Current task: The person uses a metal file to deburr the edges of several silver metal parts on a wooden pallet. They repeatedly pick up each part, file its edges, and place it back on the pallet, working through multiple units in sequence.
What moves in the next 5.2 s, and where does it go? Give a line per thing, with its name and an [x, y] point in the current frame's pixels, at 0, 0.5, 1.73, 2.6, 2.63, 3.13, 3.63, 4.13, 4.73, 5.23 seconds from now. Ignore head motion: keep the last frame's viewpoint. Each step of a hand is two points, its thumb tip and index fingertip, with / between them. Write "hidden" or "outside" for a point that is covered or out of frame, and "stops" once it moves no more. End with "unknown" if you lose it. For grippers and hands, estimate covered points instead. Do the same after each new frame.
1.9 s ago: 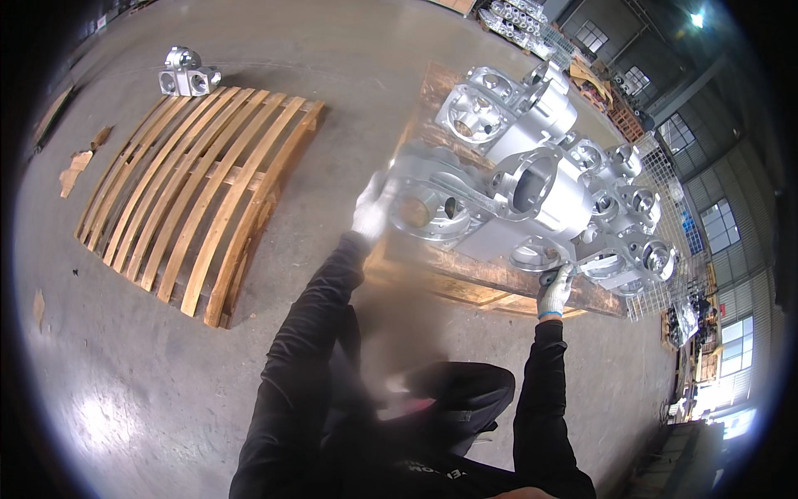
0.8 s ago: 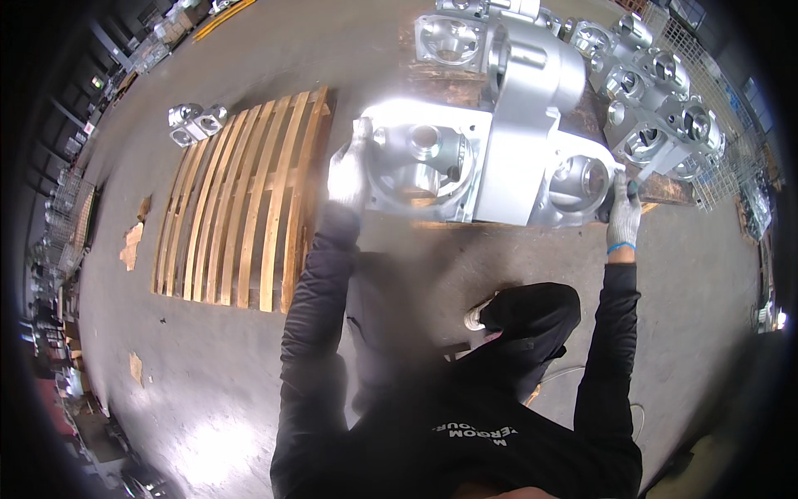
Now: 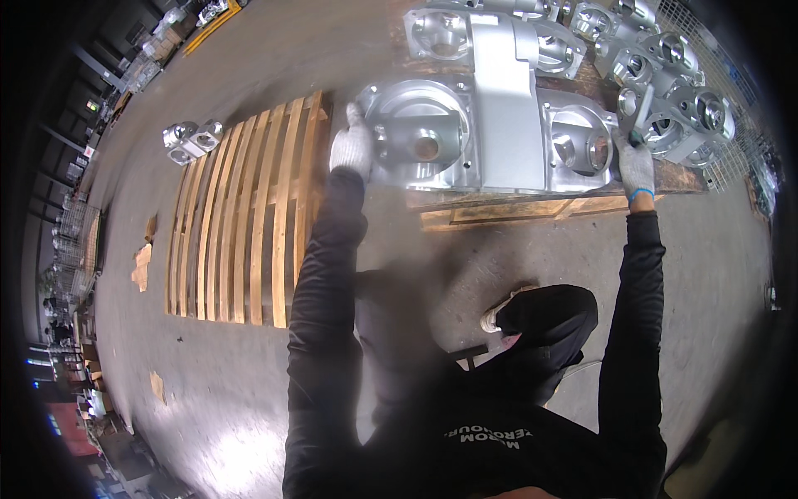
large silver metal housing: [499, 135] [506, 127] [521, 149] [521, 149] [521, 149] [505, 141] [498, 143] [499, 142] [499, 143] [505, 139]
metal file with dark handle: [641, 120] [616, 110] hidden [663, 158] [660, 162] [624, 189] [610, 153] [609, 147] [612, 146] [611, 137]
left hand: [349, 103]/[357, 134] [441, 143]/[427, 113] unknown
right hand: [616, 130]/[620, 139] [598, 120]/[596, 120] [607, 151]/[608, 146] [651, 158]/[646, 151] [649, 166]/[645, 157] [639, 226]/[635, 205] [627, 189]/[622, 173] [629, 178]/[616, 163] [626, 180]/[617, 163] [627, 163]/[622, 146]

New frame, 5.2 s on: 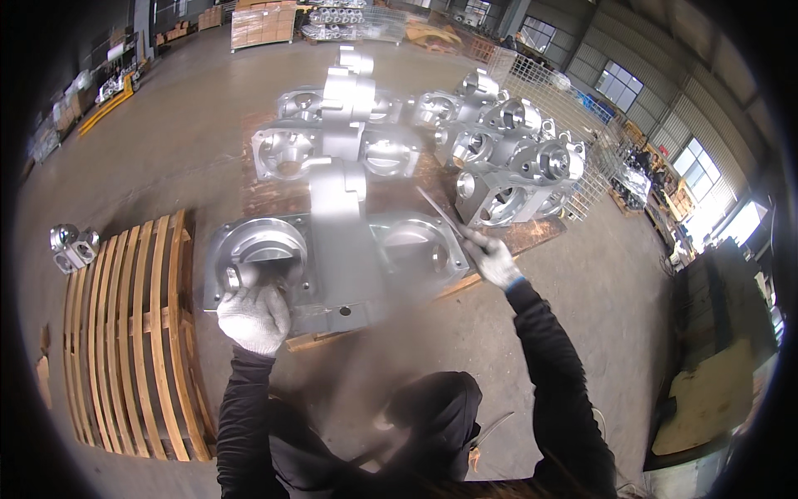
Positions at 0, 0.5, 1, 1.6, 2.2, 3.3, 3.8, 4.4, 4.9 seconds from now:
large silver metal housing: [339, 262] [333, 264] [331, 262] [326, 266] [325, 271] [311, 277] [304, 280] [296, 291] [310, 286]
metal file with dark handle: [451, 225] [460, 224] [429, 218] [381, 225] [390, 236] [245, 216] [236, 224] [222, 239] [210, 281]
left hand: [269, 289]/[271, 286] [273, 289]/[275, 289] [277, 287]/[277, 295] [280, 283]/[277, 295] [301, 304]/[284, 300] [308, 310]/[290, 280] [313, 312]/[288, 281] [309, 305]/[285, 279] [311, 294]/[292, 264]
right hand: [471, 244]/[464, 229] [465, 236]/[461, 224] [443, 222]/[432, 215] [397, 246]/[403, 241] [390, 247]/[387, 230] [260, 228]/[253, 215] [247, 227]/[237, 214] [243, 240]/[232, 235] [231, 281]/[224, 271]

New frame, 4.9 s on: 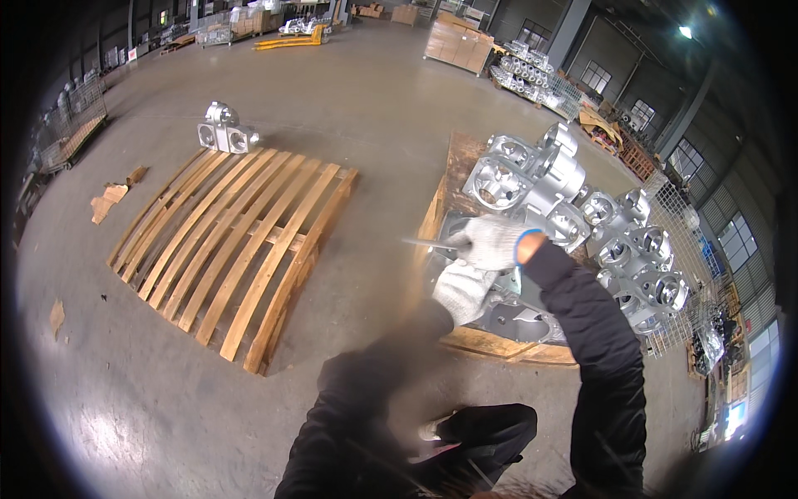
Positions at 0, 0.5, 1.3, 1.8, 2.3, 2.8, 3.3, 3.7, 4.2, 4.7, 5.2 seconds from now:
large silver metal housing: [517, 289] [524, 278] [530, 283] [532, 285] [532, 284] [531, 286] [531, 286] [532, 285] [529, 293] [532, 293] [566, 290]
metal file with dark handle: [439, 245] [432, 241] [412, 323] [418, 334] [425, 345] [583, 348] [590, 322] [570, 302] [591, 317] [585, 327] [586, 281]
left hand: [496, 297]/[494, 269] [492, 284]/[491, 261] [423, 264]/[427, 244] [437, 257]/[434, 244] [439, 245]/[435, 236] [484, 272]/[480, 248] [468, 269]/[464, 258] [471, 279]/[464, 269] [471, 294]/[459, 277] [482, 287]/[474, 265] [599, 218]/[600, 233]
right hand: [465, 255]/[452, 244] [459, 262]/[450, 253] [415, 306]/[411, 317] [419, 292]/[409, 283] [426, 337]/[416, 325] [575, 378]/[582, 360] [597, 337]/[595, 330] [580, 321]/[580, 318] [599, 331]/[598, 328] [588, 345]/[593, 337] [588, 289]/[587, 282]

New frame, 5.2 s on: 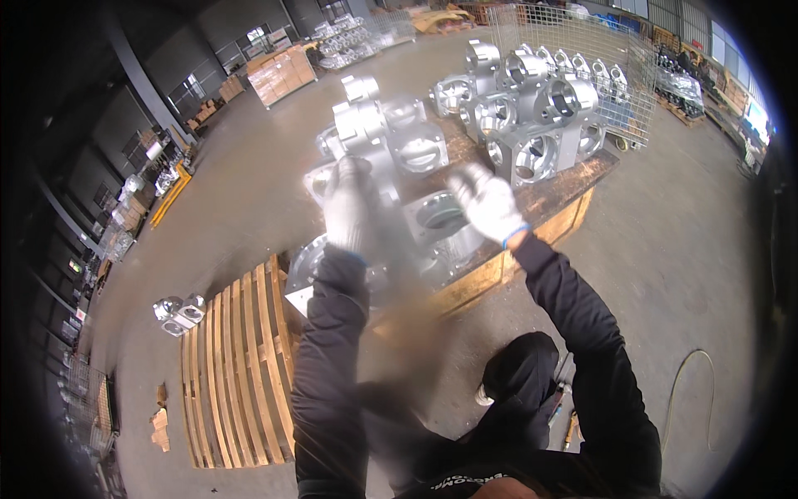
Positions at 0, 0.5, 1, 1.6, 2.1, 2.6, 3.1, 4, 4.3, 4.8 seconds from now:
large silver metal housing: [389, 245] [392, 249] [387, 258] [397, 258] [398, 251] [394, 249] [391, 256] [390, 252] [391, 258] [388, 258]
metal file with dark handle: [451, 187] [439, 201] [428, 213] [425, 167] [417, 182] [410, 150] [498, 189] [453, 200] [571, 170] [609, 300]
left hand: [353, 158]/[371, 166] [433, 220]/[434, 222] [472, 214]/[467, 216] [443, 234]/[445, 233] [466, 215]/[462, 213] [402, 163]/[402, 150] [349, 279]/[338, 290] [362, 288]/[341, 285] [367, 284]/[348, 273] [372, 264]/[354, 259]
right hand: [455, 195]/[459, 184] [474, 195]/[474, 193] [481, 192]/[478, 184] [482, 195]/[482, 193] [480, 197]/[479, 193] [426, 178]/[425, 155] [449, 212]/[451, 208] [461, 199]/[461, 197] [551, 168]/[555, 161] [612, 286]/[614, 288]

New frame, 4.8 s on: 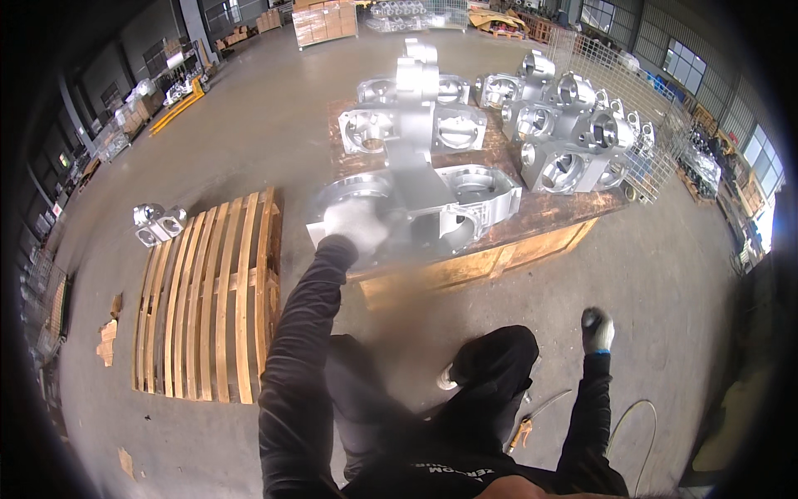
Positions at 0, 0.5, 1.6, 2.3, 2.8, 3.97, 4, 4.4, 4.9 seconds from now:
metal file with dark handle: [590, 319] [539, 225] [501, 186] [477, 206] [467, 207] [412, 223] [410, 226] [398, 261] [398, 263]
left hand: [399, 212]/[378, 203] [371, 224]/[355, 211] [371, 217]/[355, 212] [376, 217]/[366, 206] [377, 214]/[364, 208] [369, 216]/[365, 213] [370, 216]/[366, 211] [370, 221]/[360, 205] [362, 219]/[355, 205]
right hand: [596, 308]/[597, 310] [531, 248]/[544, 227] [509, 222]/[507, 204] [486, 239]/[487, 216] [458, 239]/[461, 217] [409, 248]/[411, 223] [410, 257]/[411, 232] [403, 301]/[403, 280] [411, 310]/[409, 290]

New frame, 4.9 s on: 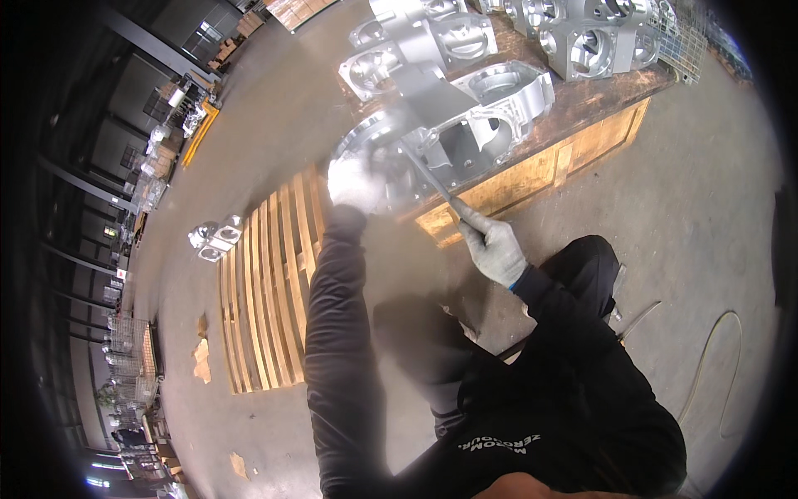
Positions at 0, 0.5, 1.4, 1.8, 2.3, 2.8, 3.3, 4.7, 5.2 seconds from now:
large silver metal housing: [443, 132] [444, 130] [442, 134] [441, 126] [444, 124] [444, 120] [446, 125] [431, 163] [429, 156]
metal file with dark handle: [441, 191] [493, 194] [512, 198] [553, 96] [560, 124] [552, 116] [529, 184] [495, 158] [506, 142]
left hand: [386, 156]/[376, 145] [382, 159]/[373, 145] [385, 150]/[378, 148] [381, 150]/[374, 147] [381, 152]/[375, 146] [381, 151]/[376, 149] [383, 149]/[375, 150] [399, 143]/[379, 146] [385, 135]/[391, 136]
right hand: [469, 239]/[462, 217] [523, 214]/[516, 206] [543, 214]/[530, 192] [559, 107]/[559, 94] [555, 125]/[560, 110] [550, 129]/[551, 118] [530, 214]/[533, 192] [487, 157]/[481, 145] [498, 146]/[499, 135]

